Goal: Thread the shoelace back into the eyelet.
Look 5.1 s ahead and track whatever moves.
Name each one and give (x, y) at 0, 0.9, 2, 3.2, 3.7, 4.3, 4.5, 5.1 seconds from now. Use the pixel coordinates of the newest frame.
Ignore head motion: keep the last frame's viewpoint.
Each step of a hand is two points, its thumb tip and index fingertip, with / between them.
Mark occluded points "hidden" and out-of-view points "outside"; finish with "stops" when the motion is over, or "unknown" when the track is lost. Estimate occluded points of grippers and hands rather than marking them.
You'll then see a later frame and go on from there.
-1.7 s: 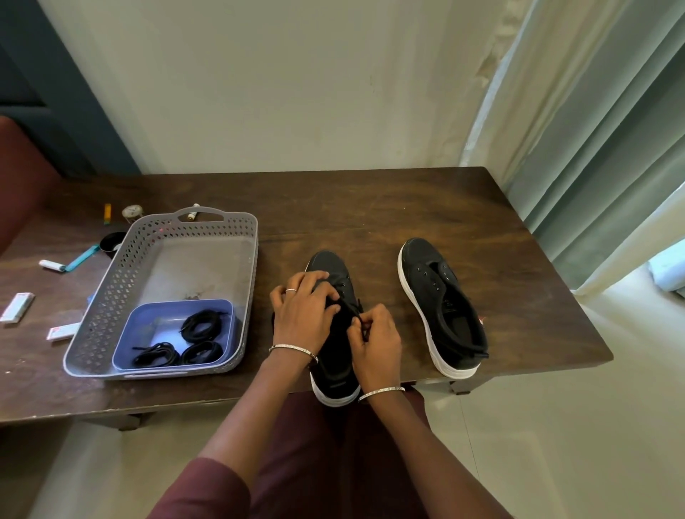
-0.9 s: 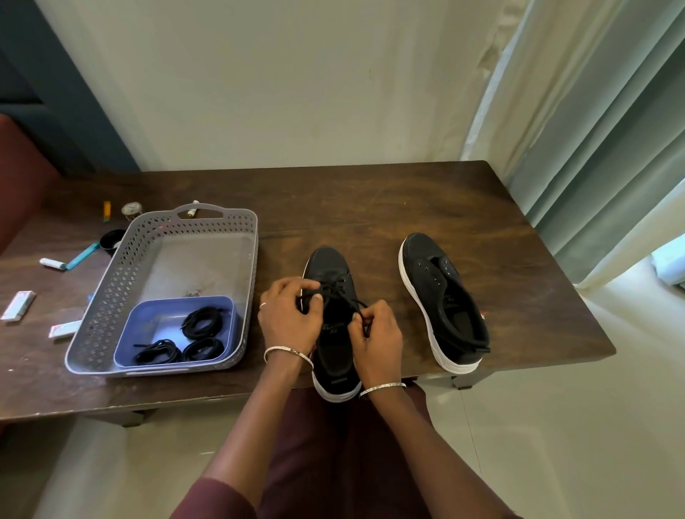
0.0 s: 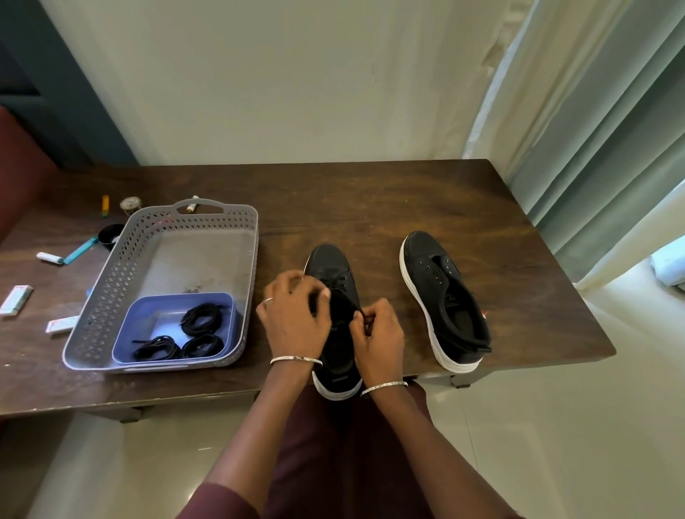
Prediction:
black shoelace: (334, 288) (314, 293) (334, 287) (313, 296) (334, 290) (315, 291) (325, 286) (309, 291)
left hand: (323, 294)/(324, 288) (315, 305)/(313, 305) (315, 306)/(314, 305) (313, 307)/(313, 308) stops
right hand: (359, 315)/(364, 321) (332, 295)/(333, 288) (355, 279)/(350, 286) (327, 300)/(331, 287) (368, 290)/(368, 291) (330, 301)/(332, 297) (341, 277)/(342, 278) (324, 300)/(328, 294)

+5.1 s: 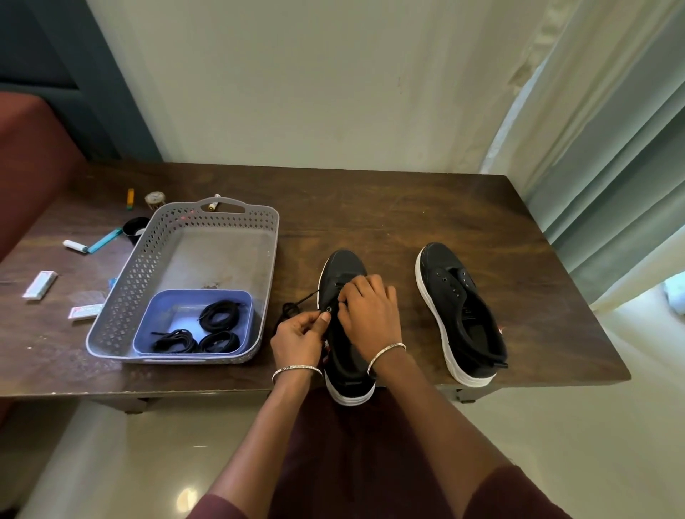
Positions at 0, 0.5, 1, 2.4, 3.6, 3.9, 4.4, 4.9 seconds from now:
black shoelace: (327, 295) (358, 297) (354, 297) (337, 293) (350, 288) (333, 291) (352, 287) (337, 290)
left hand: (327, 312)/(330, 316) (329, 312)/(330, 314) (344, 301)/(348, 289) (330, 298)/(329, 300) stops
right hand: (342, 305)/(345, 299) (386, 299)/(389, 300) (366, 306)/(368, 305) (339, 291)/(341, 291) (365, 293)/(372, 290) (342, 304)/(339, 286) (377, 279)/(380, 282) (338, 296)/(342, 294)

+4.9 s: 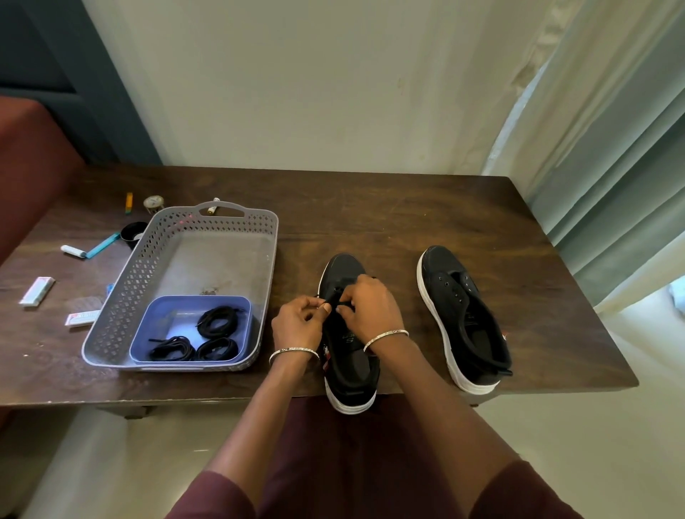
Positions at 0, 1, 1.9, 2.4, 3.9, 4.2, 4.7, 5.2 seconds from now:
black shoelace: (337, 295) (354, 296) (374, 297) (366, 296) (373, 294) (366, 293) (372, 294) (377, 300)
left hand: (329, 305)/(327, 305) (330, 306)/(328, 307) (345, 301)/(351, 290) (325, 290)/(325, 292) (326, 287)/(335, 287) (308, 301)/(304, 292) (340, 286)/(351, 286) (358, 303)/(357, 294)
right hand: (338, 302)/(342, 300) (351, 302)/(360, 303) (354, 322)/(370, 315) (377, 320)/(380, 322) (382, 320)/(386, 326) stops

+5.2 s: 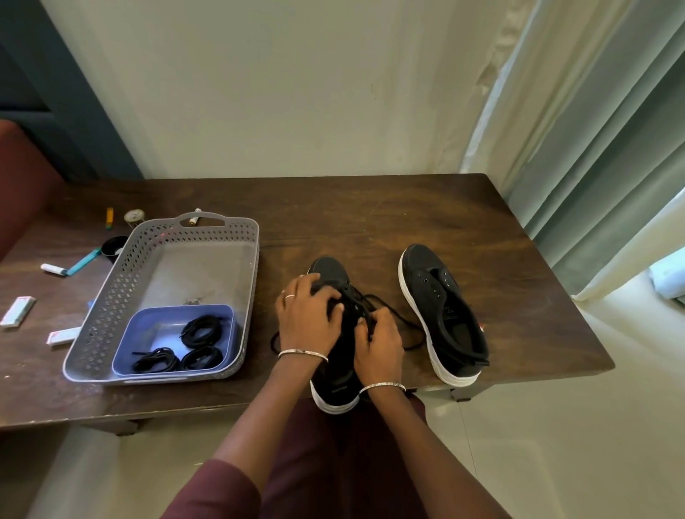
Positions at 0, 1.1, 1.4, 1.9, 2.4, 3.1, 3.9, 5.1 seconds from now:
black shoelace: (356, 300) (357, 299) (355, 298) (348, 296) (353, 298) (349, 296) (332, 295) (352, 299)
left hand: (338, 304)/(337, 295) (339, 299)/(340, 288) (334, 291)/(333, 292) (331, 290)/(332, 287) (340, 290)/(343, 283) (333, 293)/(336, 285) (310, 298)/(310, 287) (344, 296)/(344, 296)

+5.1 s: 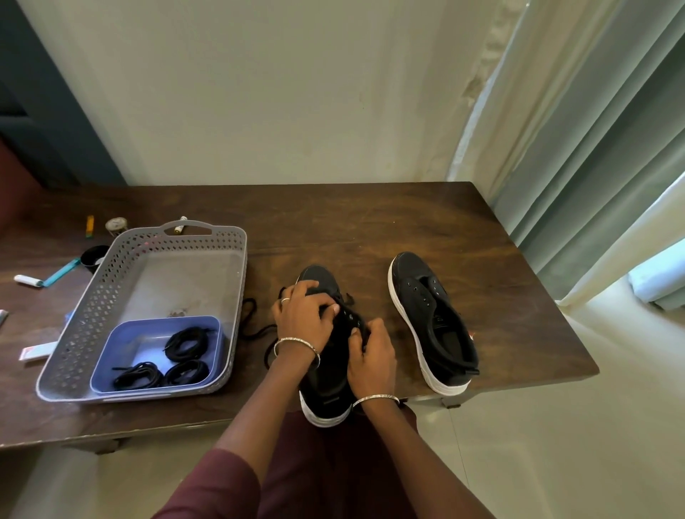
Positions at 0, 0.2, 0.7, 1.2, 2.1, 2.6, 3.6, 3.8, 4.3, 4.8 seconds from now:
black sneaker with white sole: (330, 348) (324, 346) (332, 349) (332, 348) (323, 346) (322, 344) (321, 345) (320, 347) (322, 345) (315, 348)
black shoelace: (342, 308) (310, 306) (267, 332) (268, 330) (303, 306) (315, 299) (324, 299) (305, 300) (320, 296) (288, 306)
left hand: (333, 306)/(334, 306) (290, 302)/(298, 307) (336, 311)/(332, 304) (337, 307)/(337, 303) (295, 320)/(293, 321) (287, 323)/(286, 324) stops
right hand: (356, 329)/(361, 338) (355, 329)/(359, 338) (357, 329)/(362, 339) (357, 329)/(362, 339) (325, 313)/(324, 296) (338, 289)/(341, 296) (356, 291)/(356, 293) (314, 299)/(316, 286) (349, 292)/(346, 295) (300, 302)/(301, 301)

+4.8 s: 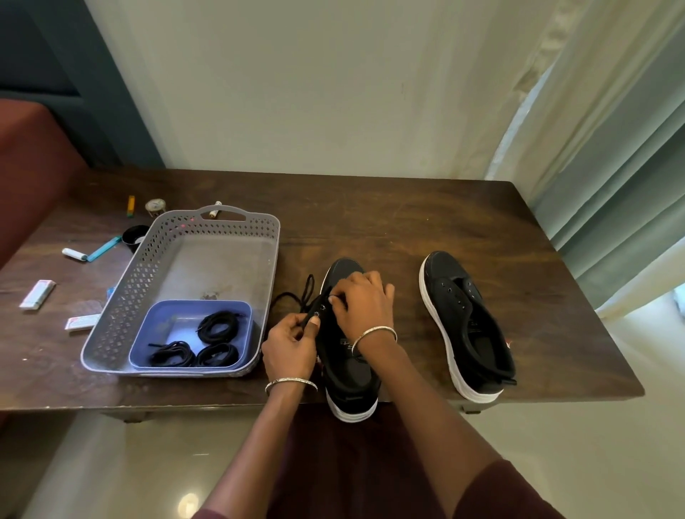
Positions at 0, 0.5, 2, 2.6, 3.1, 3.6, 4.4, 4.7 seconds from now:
black shoelace: (319, 297) (342, 292) (357, 296) (355, 291) (391, 288) (377, 294) (378, 291) (390, 310)
left hand: (317, 316)/(313, 319) (316, 318)/(314, 321) (318, 318)/(316, 322) (327, 320)/(335, 291) (344, 317)/(360, 303) (341, 320)/(356, 304) stops
right hand: (331, 295)/(332, 294) (360, 282)/(367, 272) (386, 300)/(386, 303) (368, 293)/(371, 295) (413, 275)/(405, 278) (377, 289)/(384, 298) (377, 288)/(380, 295) (407, 266)/(412, 283)

